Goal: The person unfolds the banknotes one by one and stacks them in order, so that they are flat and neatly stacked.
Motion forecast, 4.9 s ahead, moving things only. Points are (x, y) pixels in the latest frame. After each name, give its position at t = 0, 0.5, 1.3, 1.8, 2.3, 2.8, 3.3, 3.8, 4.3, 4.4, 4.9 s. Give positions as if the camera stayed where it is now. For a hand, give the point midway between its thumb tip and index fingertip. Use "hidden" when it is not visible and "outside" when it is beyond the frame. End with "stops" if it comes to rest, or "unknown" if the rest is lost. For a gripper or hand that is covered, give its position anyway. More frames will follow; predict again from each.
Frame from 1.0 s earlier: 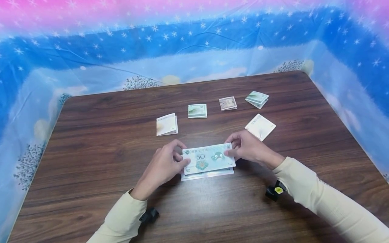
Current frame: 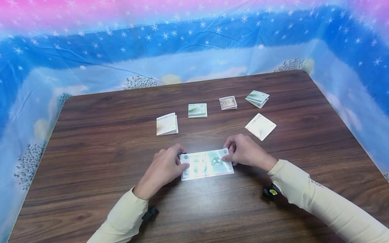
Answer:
beige 20 banknote: (261, 126) (261, 126) (261, 126) (260, 127) (259, 128) (255, 130) (251, 130) (249, 131) (243, 128) (240, 128) (227, 133)
left hand: (183, 157) (184, 157) (183, 155) (183, 155) (183, 155) (183, 155) (183, 155) (184, 154) (187, 154) (188, 153) (193, 151)
right hand: (220, 154) (221, 150) (248, 128) (259, 124) (258, 127) (254, 130) (250, 130) (249, 127) (242, 125) (240, 126) (228, 130)

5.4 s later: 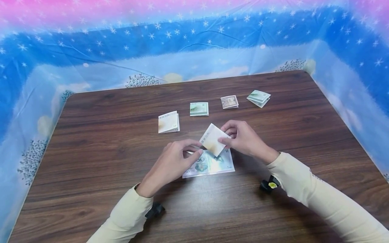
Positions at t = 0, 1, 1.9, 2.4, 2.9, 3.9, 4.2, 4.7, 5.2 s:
beige 20 banknote: (215, 140) (204, 140) (201, 142) (203, 143) (204, 145) (206, 145) (207, 147) (208, 155) (209, 159)
left hand: (199, 148) (201, 140) (200, 141) (200, 142) (192, 142) (183, 144) (183, 145) (185, 150) (186, 153)
right hand: (215, 137) (198, 144) (197, 148) (199, 148) (208, 143) (222, 140) (223, 144) (224, 151) (224, 154)

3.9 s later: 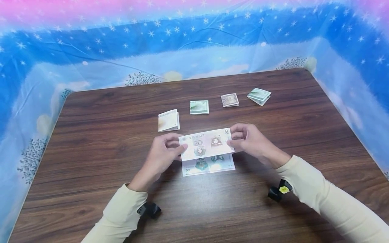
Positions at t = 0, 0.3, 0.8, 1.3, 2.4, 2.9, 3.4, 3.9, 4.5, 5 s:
beige 20 banknote: (206, 144) (207, 145) (209, 153) (210, 157) (208, 159) stops
beige 20 banknote: (168, 121) (168, 121) (168, 121) (168, 121) (168, 121) (168, 121) (171, 123) (182, 128) (185, 129) (189, 130)
left hand: (183, 142) (183, 144) (185, 149) (186, 152) (182, 148) (168, 130) (174, 136) (181, 145) (184, 146) (189, 134)
right hand: (222, 139) (223, 142) (225, 149) (225, 153) (223, 145) (210, 132) (199, 128) (193, 125) (192, 123) (193, 127)

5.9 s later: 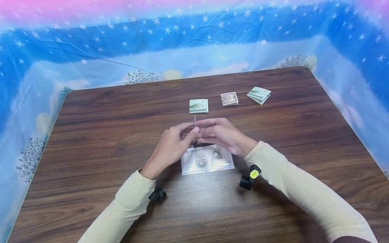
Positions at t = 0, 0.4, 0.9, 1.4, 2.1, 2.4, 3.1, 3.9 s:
beige 20 banknote: (195, 129) (197, 132) (200, 139) (203, 143) (206, 145) (207, 146) (208, 148) (207, 157)
left hand: (194, 126) (195, 131) (198, 139) (192, 138) (187, 141) (187, 142) (186, 145) (187, 152)
right hand: (194, 128) (196, 131) (198, 136) (207, 139) (218, 140) (218, 141) (220, 143) (220, 150)

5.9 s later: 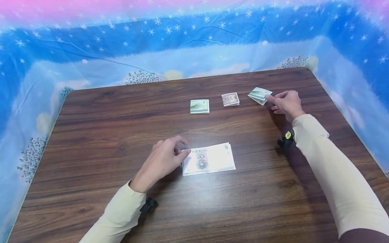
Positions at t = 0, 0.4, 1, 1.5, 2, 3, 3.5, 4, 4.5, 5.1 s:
small green banknote: (260, 96) (259, 95) (258, 99) (256, 105) (256, 106) (236, 123) (219, 133) (207, 141) (203, 142) (204, 139)
left hand: (186, 147) (185, 148) (186, 148) (186, 148) (187, 148) (189, 147) (196, 145) (201, 145) (204, 142) (203, 142)
right hand: (262, 99) (258, 98) (257, 102) (257, 105) (257, 105) (238, 119) (222, 127) (209, 133) (202, 136) (201, 138)

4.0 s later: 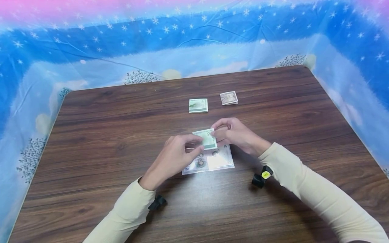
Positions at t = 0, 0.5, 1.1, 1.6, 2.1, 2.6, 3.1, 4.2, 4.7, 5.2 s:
small green banknote: (205, 140) (201, 140) (202, 138) (205, 140) (205, 140) (205, 141) (206, 143) (207, 155) stops
left hand: (199, 144) (203, 141) (201, 141) (199, 141) (191, 137) (187, 138) (185, 140) (187, 152) stops
right hand: (208, 132) (201, 135) (200, 137) (203, 136) (212, 132) (217, 133) (218, 136) (218, 147) stops

